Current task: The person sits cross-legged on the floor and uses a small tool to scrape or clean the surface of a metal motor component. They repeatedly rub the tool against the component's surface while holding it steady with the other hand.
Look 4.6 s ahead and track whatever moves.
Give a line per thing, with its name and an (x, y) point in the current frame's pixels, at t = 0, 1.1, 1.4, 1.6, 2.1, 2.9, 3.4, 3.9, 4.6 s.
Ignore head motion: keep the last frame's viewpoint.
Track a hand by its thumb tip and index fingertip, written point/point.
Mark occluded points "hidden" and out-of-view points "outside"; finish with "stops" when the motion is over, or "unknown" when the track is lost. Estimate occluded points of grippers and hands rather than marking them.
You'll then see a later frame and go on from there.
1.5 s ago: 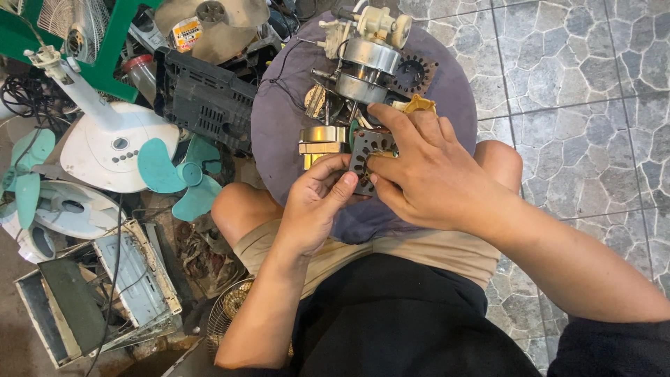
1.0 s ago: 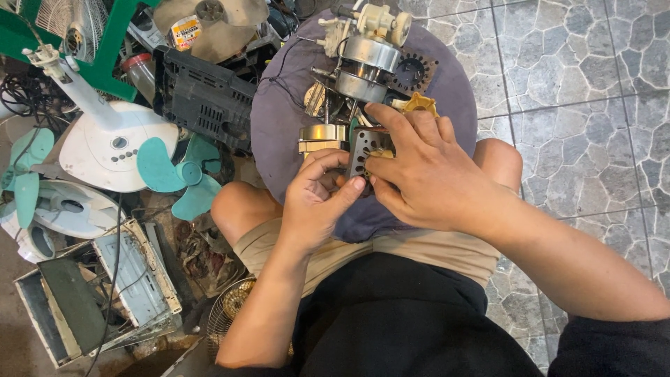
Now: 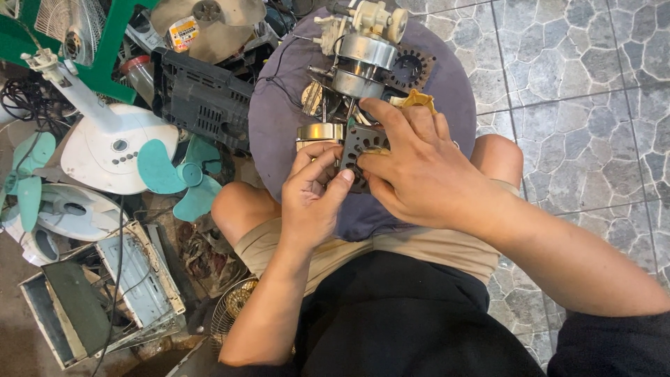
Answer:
small yellowish piece of sandpaper: (375, 153) (369, 156) hidden hidden hidden (373, 173) (372, 156) (371, 158) (370, 162)
left hand: (348, 171)/(344, 149) (345, 167)/(340, 141) (349, 167)/(347, 143) (353, 172)/(348, 144) (357, 179)/(355, 148) (359, 176)/(357, 157) (344, 170)/(342, 151) stops
right hand: (369, 172)/(377, 173) (375, 148)/(380, 147) (362, 177)/(364, 172) (358, 160)/(362, 154) (363, 149)/(361, 149) (359, 144)/(361, 145) (384, 168)/(372, 164) (362, 207)/(369, 163) (374, 165)/(381, 161)

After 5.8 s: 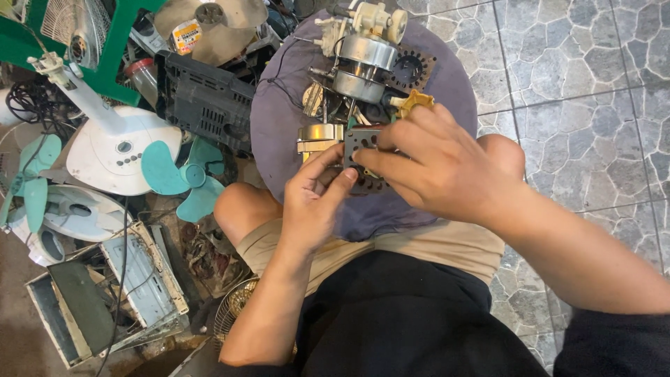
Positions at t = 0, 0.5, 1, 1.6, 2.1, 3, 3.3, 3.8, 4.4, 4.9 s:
small yellowish piece of sandpaper: (371, 171) (380, 157) (371, 161) (373, 166) (375, 171) (375, 162) (376, 156) (377, 158) (374, 171) (375, 166)
right hand: (378, 157)/(362, 154) (384, 188)/(380, 172) (379, 168)/(385, 164) (371, 189)/(369, 180) (367, 152)/(364, 149) (379, 190)/(364, 170) (374, 183)/(379, 180) (366, 173)/(366, 177) (365, 153)/(371, 151) (358, 163)/(358, 157)

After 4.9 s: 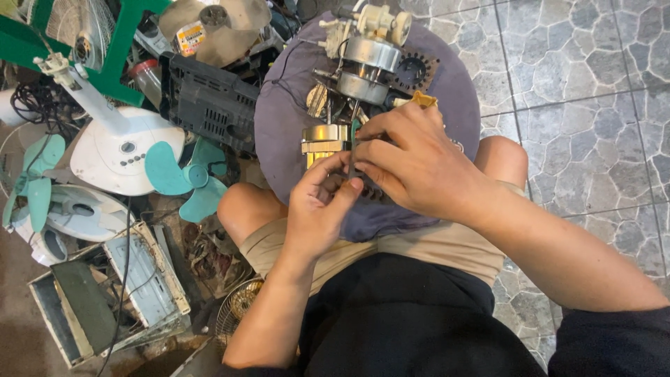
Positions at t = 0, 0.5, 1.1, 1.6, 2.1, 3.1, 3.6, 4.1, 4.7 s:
right hand: (359, 163)/(360, 157) (383, 182)/(363, 168) (375, 171)/(386, 165) (371, 165)/(375, 157) (375, 169)/(374, 172) (383, 166)/(373, 167) (380, 200)/(373, 171) (379, 188)/(382, 181) (379, 171)/(382, 167)

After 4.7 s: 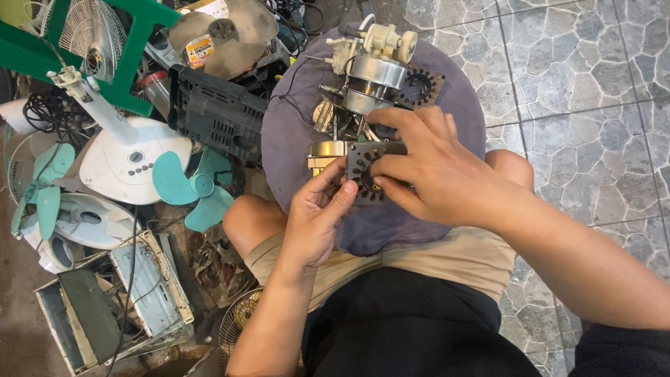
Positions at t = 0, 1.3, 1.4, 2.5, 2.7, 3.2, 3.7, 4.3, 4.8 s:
square slotted metal stator core: (377, 174) (388, 171) (388, 168) (387, 181) (388, 181) (383, 172) (383, 170) (387, 177) (381, 178)
small yellowish piece of sandpaper: (376, 180) (382, 178) (383, 176) (391, 173) (393, 173) (383, 170) hidden hidden hidden
left hand: (351, 186)/(346, 156) (363, 182)/(363, 148) (363, 183)/(363, 148) (364, 190)/(366, 161) (363, 190)/(365, 160) stops
right hand: (378, 181)/(381, 176) (373, 159)/(374, 153) (373, 158)/(374, 154) (401, 193)/(384, 186) (401, 191)/(387, 191) (389, 184)/(389, 174) (377, 189)/(375, 182) (373, 166)/(375, 160) (377, 164)/(370, 159)

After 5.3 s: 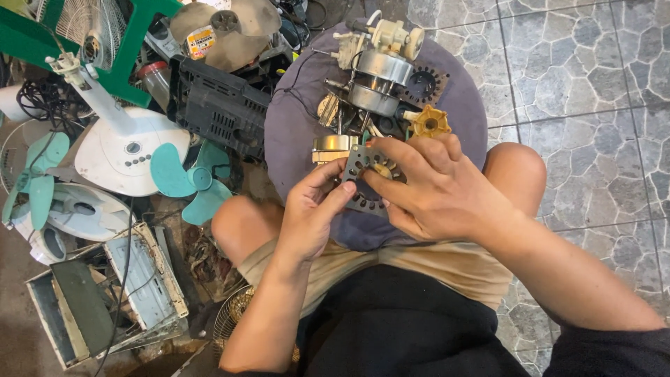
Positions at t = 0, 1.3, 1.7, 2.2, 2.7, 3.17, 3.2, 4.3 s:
square slotted metal stator core: (372, 180) (384, 176) (386, 180) (380, 179) (374, 175) (377, 171) (378, 172) (383, 174)
right hand: (390, 194)/(371, 175) (375, 166)/(372, 161) (373, 162)/(373, 157) (378, 171)/(369, 165) (383, 193)/(373, 179) (378, 185)/(377, 176) (379, 183)/(378, 171) (370, 163)/(370, 154)

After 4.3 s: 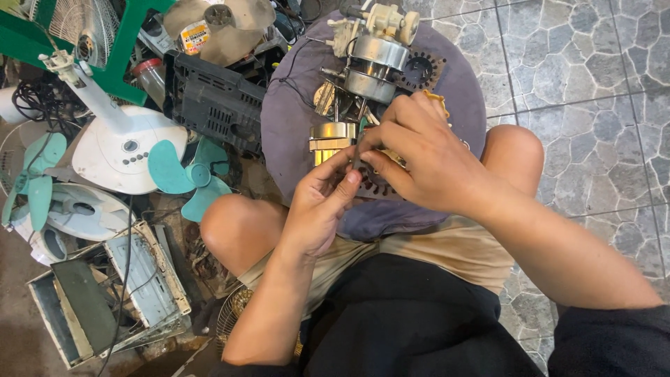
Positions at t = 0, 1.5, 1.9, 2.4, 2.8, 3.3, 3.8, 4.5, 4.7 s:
square slotted metal stator core: (379, 167) (370, 164) (369, 161) (372, 161) (376, 166) (377, 167) (371, 169) (363, 167) (365, 164)
left hand: (356, 175)/(357, 148) (348, 174)/(348, 146) (345, 170)/(344, 144) (347, 170)/(347, 144) (351, 174)/(354, 147) (352, 175)/(354, 147) (349, 172)/(347, 148) (341, 172)/(339, 146) (342, 170)/(342, 144)
right hand: (365, 155)/(365, 146) (372, 177)/(385, 171) (371, 182)/(386, 173) (361, 178)/(367, 173) (364, 154)/(370, 147) (363, 151)/(367, 143) (369, 158)/(365, 154) (365, 190)/(361, 164) (363, 189)/(365, 170)

